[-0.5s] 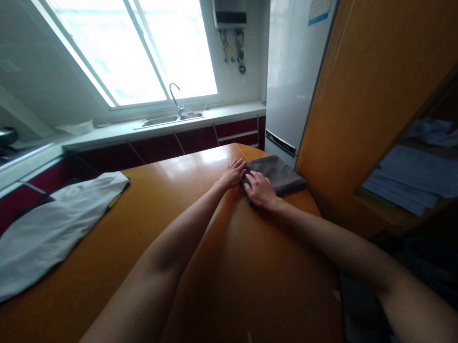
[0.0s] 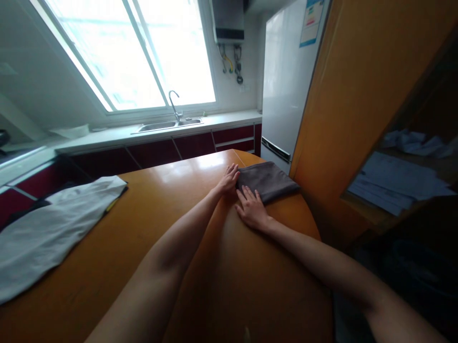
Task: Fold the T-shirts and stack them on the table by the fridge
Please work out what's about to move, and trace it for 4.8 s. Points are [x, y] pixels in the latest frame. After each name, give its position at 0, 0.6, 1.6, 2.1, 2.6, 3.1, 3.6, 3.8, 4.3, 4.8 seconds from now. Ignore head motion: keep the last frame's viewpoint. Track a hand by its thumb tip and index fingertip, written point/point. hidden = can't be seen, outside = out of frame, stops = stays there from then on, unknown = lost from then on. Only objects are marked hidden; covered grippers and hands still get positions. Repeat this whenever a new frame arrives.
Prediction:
left hand: [238, 172]/[238, 166] [166, 234]/[168, 221] [170, 259]/[175, 240] stops
right hand: [235, 206]/[237, 191] [196, 239]/[194, 224] [180, 248]/[183, 234] [238, 174]/[240, 174] [236, 177]/[239, 174] [239, 172]/[242, 170] [233, 176]/[239, 172] [234, 171]/[241, 169] [234, 168]/[242, 169] [230, 172]/[235, 165]

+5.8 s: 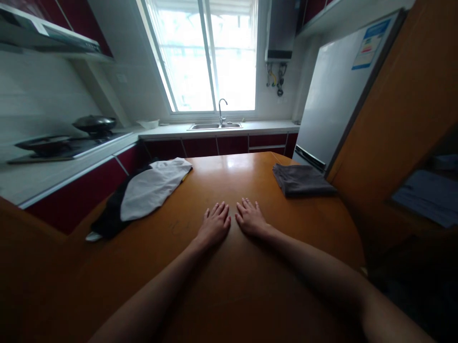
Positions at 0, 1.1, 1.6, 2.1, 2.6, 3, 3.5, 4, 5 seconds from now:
white T-shirt: [154, 187] [154, 187] [154, 187] [156, 186] [158, 185] [170, 185] [175, 189] [179, 189] [203, 201]
left hand: [229, 217]/[230, 207] [208, 205]/[208, 197] [157, 207]/[134, 205] [155, 208]/[139, 201] [160, 202]/[162, 193] [195, 203]/[199, 195] [172, 197]/[151, 192] [183, 199]/[181, 188] [210, 203]/[209, 194]

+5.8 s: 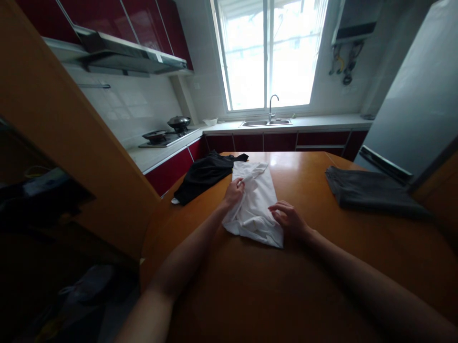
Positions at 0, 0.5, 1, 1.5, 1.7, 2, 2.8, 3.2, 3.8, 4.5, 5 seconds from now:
left hand: [243, 183]/[245, 181] [204, 185]/[205, 178] [242, 199]/[240, 202] [272, 209]/[269, 211] [275, 218]/[278, 221] [252, 193]/[253, 186] [218, 181]/[219, 181] [212, 183]/[212, 178] [254, 192]/[250, 186] [304, 256]/[310, 257] [279, 215]/[279, 221]
right hand: [272, 214]/[268, 214] [269, 215]/[269, 221] [269, 217]/[270, 223] [277, 205]/[274, 194] [278, 203]/[271, 201] [282, 199]/[274, 204] [312, 191]/[310, 187] [317, 192]/[318, 183] [256, 254]/[241, 254] [289, 206]/[287, 198] [303, 191]/[305, 193]

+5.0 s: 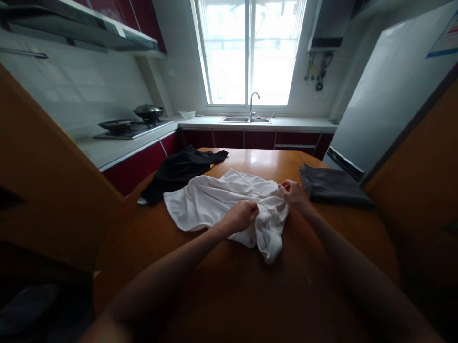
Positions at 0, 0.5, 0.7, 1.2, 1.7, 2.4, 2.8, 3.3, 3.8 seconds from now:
white T-shirt: [230, 201] [232, 202] [235, 201] [237, 202] [239, 207] [247, 216] [251, 214] [246, 215] [238, 226]
left hand: [256, 211]/[256, 217] [270, 222]/[284, 219] [273, 226]/[283, 220] [271, 248]/[279, 246] [243, 205]/[242, 200] unknown
right hand: [279, 188]/[280, 189] [286, 191]/[283, 188] [299, 183]/[292, 179] [305, 188]/[300, 186] [279, 202]/[274, 201] [265, 234]/[270, 234] [276, 213]/[271, 206] [279, 204]/[281, 195] [278, 225]/[284, 223]

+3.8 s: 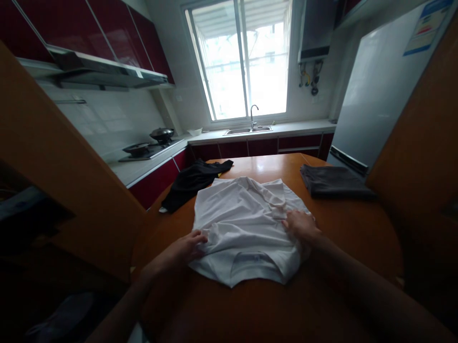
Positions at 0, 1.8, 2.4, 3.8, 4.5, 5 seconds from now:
white T-shirt: [248, 227] [251, 208] [257, 210] stops
left hand: [203, 253]/[209, 244] [216, 160]/[217, 159] [223, 156]/[222, 155] [212, 174]/[211, 172] [226, 200]/[228, 199] [218, 225]/[218, 223]
right hand: [283, 221]/[288, 219] [286, 154]/[289, 154] [284, 150]/[288, 151] [274, 171]/[280, 167] [278, 192]/[278, 192] [296, 198]/[297, 202]

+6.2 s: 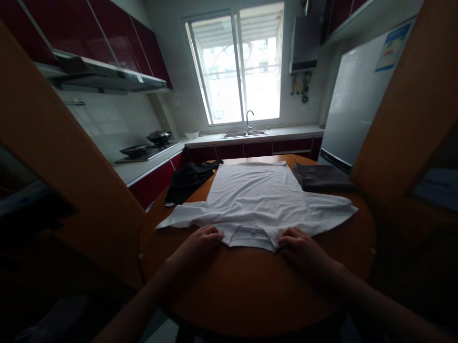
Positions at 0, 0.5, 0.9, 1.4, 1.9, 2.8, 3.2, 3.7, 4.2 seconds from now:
white T-shirt: [253, 203] [254, 209] [255, 218] [255, 218] [255, 218] [254, 215] [252, 217] stops
left hand: [219, 242]/[224, 242] [216, 256]/[217, 264] [210, 236]/[213, 236] [207, 234]/[211, 223] [205, 235]/[212, 225] [205, 236]/[211, 224] [205, 236]/[211, 224] [205, 238]/[211, 225] [208, 240]/[214, 224]
right hand: [285, 248]/[280, 248] [299, 248]/[299, 255] [309, 233]/[305, 234] [334, 209]/[332, 199] [340, 230]/[350, 223] [367, 205]/[366, 205] [340, 199]/[344, 200] [338, 191]/[338, 186] [342, 215]/[346, 204]

